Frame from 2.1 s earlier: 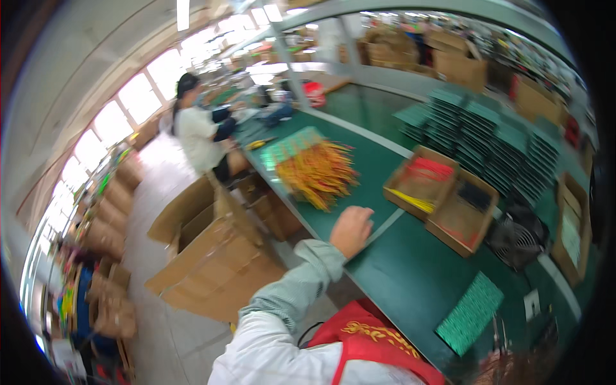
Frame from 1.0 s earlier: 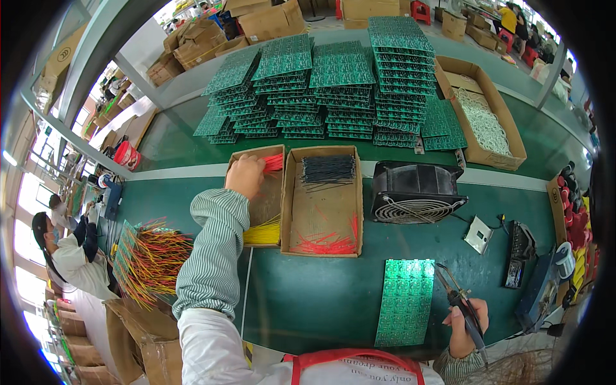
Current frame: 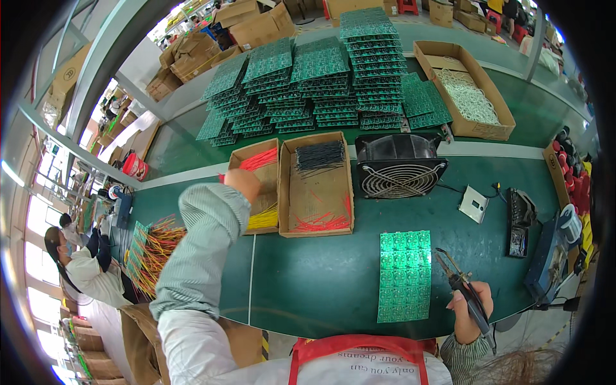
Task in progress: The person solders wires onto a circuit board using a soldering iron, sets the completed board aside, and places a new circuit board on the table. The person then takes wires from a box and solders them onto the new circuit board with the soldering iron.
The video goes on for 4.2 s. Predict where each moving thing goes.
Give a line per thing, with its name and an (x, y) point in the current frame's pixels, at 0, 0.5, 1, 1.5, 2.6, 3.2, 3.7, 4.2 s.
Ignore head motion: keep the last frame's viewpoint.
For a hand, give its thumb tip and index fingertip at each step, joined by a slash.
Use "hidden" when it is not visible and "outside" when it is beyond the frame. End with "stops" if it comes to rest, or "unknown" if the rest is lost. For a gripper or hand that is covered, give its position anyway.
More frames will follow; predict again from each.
soldering iron: (467, 292) (467, 297) (467, 296) (456, 298) (457, 290) (461, 291) (462, 289) (470, 291)
bunch of red wires: (225, 178) (278, 182) (396, 237) (383, 253) (384, 249) (399, 249) (399, 248) (404, 240)
left hand: (243, 184)/(242, 186) (271, 189)/(276, 185) (389, 242)/(389, 238) (382, 260)/(376, 254) (380, 259)/(377, 253) (394, 259)/(391, 253) (394, 259)/(391, 252) (393, 242)/(391, 238)
right hand: (456, 295)/(466, 287) (455, 298)/(464, 290) (449, 291)/(459, 281) (436, 295)/(445, 285) (438, 287)/(446, 279) (443, 287)/(449, 279) (444, 285)/(451, 278) (453, 288)/(460, 281)

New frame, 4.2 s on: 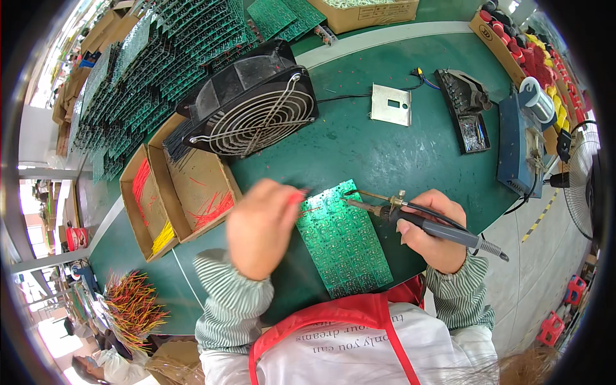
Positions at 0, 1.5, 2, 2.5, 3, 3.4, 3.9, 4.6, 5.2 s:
soldering iron: (426, 223) (440, 221) (437, 220) (434, 240) (401, 255) (402, 253) (413, 253) (417, 249) (428, 247)
bunch of red wires: (295, 198) (332, 192) (329, 194) (253, 195) (295, 238) (298, 236) (274, 230) (313, 232) (325, 227)
left hand: (293, 198)/(288, 194) (340, 197)/(332, 191) (338, 199)/(329, 193) (269, 200)/(263, 196) (306, 241)/(299, 237) (308, 239)/(301, 236) (273, 231)/(272, 224) (319, 236)/(314, 231) (326, 227)/(320, 223)
right hand: (400, 226)/(408, 213) (413, 218)/(422, 208) (411, 218)/(418, 207) (410, 241)/(418, 230) (374, 258)/(383, 245) (376, 256)/(385, 243) (391, 257)/(399, 243) (394, 253)/(403, 238) (409, 250)/(416, 237)

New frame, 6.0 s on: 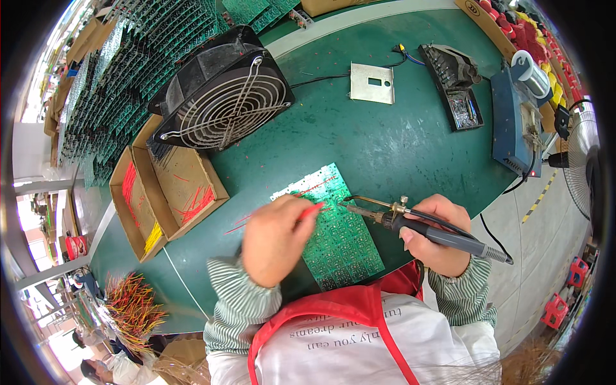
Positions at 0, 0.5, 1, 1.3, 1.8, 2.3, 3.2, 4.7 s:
soldering iron: (426, 230) (438, 228) (439, 226) (441, 236) (401, 264) (397, 261) (413, 259) (433, 253)
bunch of red wires: (311, 211) (334, 202) (333, 202) (314, 199) (292, 246) (292, 246) (312, 239) (327, 232)
left hand: (308, 209)/(303, 206) (340, 207)/(332, 202) (340, 204)/(332, 201) (306, 199)/(301, 194) (301, 250)/(295, 244) (300, 250)/(295, 246) (318, 243)/(313, 239) (325, 235)/(321, 231)
right hand: (404, 235)/(413, 220) (415, 228)/(425, 217) (416, 227)/(424, 214) (419, 239)/(429, 225) (377, 267)/(387, 253) (375, 265)/(384, 252) (389, 263)/(399, 248) (412, 257)/(421, 242)

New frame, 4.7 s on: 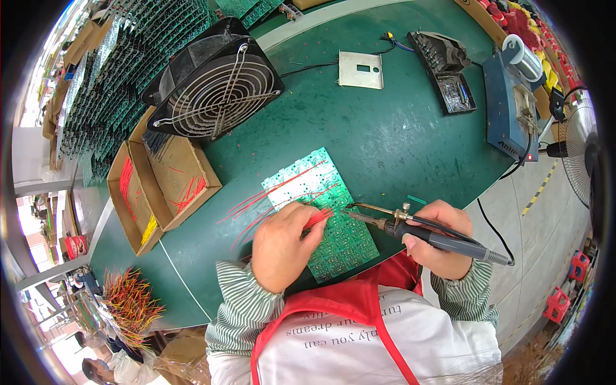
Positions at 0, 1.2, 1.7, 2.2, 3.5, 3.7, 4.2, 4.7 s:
soldering iron: (427, 237) (438, 232) (439, 232) (421, 238) (388, 258) (386, 256) (399, 255) (406, 252)
bunch of red wires: (319, 218) (338, 207) (341, 207) (224, 218) (283, 240) (284, 240) (217, 221) (301, 231)
left hand: (317, 221)/(312, 217) (342, 210)/(334, 208) (343, 211)/(335, 208) (228, 224)/(222, 220) (295, 242)/(288, 240) (296, 242)/(288, 239) (232, 227)/(229, 223) (309, 235)/(301, 232)
right hand: (406, 241)/(415, 225) (418, 235)/(427, 221) (420, 234)/(428, 220) (403, 251)/(412, 232) (363, 262)/(372, 247) (362, 260)/(370, 245) (376, 261)/(387, 246) (382, 257)/(390, 241)

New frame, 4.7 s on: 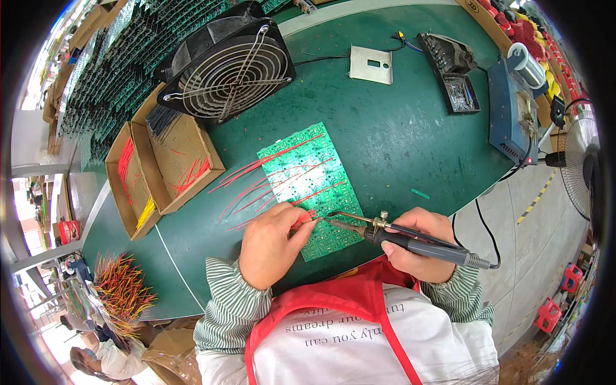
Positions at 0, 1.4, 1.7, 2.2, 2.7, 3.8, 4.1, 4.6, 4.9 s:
soldering iron: (409, 244) (424, 238) (432, 239) (438, 235) (437, 235) (407, 265) (399, 267) (396, 265) (404, 265)
bunch of red wires: (302, 220) (322, 212) (255, 194) (340, 206) (339, 206) (291, 252) stops
left hand: (311, 225)/(303, 222) (325, 219)/(319, 217) (256, 189)/(252, 189) (342, 212)/(337, 208) (341, 213)/(336, 208) (294, 253)/(292, 249) (300, 253)/(295, 251) (301, 254)/(294, 251) (294, 253)/(287, 250)
right hand: (385, 248)/(394, 232) (402, 243)/(412, 227) (411, 243)/(421, 228) (418, 238)/(428, 225) (418, 238)/(428, 223) (387, 268)/(398, 254) (375, 270)/(386, 256) (373, 269)/(383, 256) (383, 269)/(393, 256)

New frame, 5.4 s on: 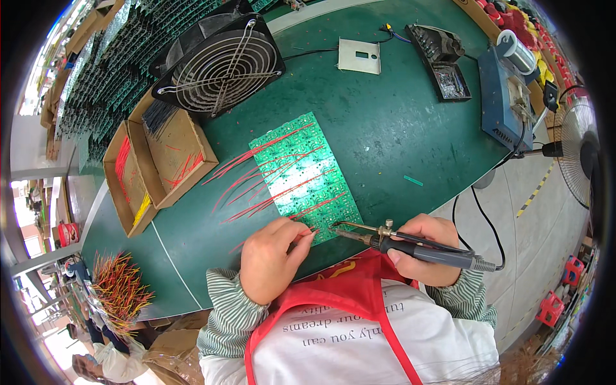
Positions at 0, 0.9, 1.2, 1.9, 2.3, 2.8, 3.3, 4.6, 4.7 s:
soldering iron: (414, 250) (421, 247) (426, 246) (423, 244) (431, 242) (440, 239) (438, 239) (386, 200) (386, 197)
bunch of red wires: (302, 237) (240, 206) (322, 226) (328, 225) (319, 225) (346, 220) (348, 220) hidden hidden
left hand: (309, 237)/(304, 234) (261, 217)/(257, 215) (322, 230)/(317, 226) (326, 230)/(323, 227) (317, 228)/(313, 224) (341, 225)/(338, 221) (342, 225)/(339, 224) (141, 204)/(141, 196) (140, 205)/(139, 199)
right hand: (392, 254)/(401, 240) (400, 251)/(410, 238) (405, 248)/(416, 235) (403, 248)/(414, 235) (412, 245)/(422, 231) (421, 243)/(432, 229) (418, 243)/(427, 229) (364, 211)/(373, 176) (365, 209)/(375, 173)

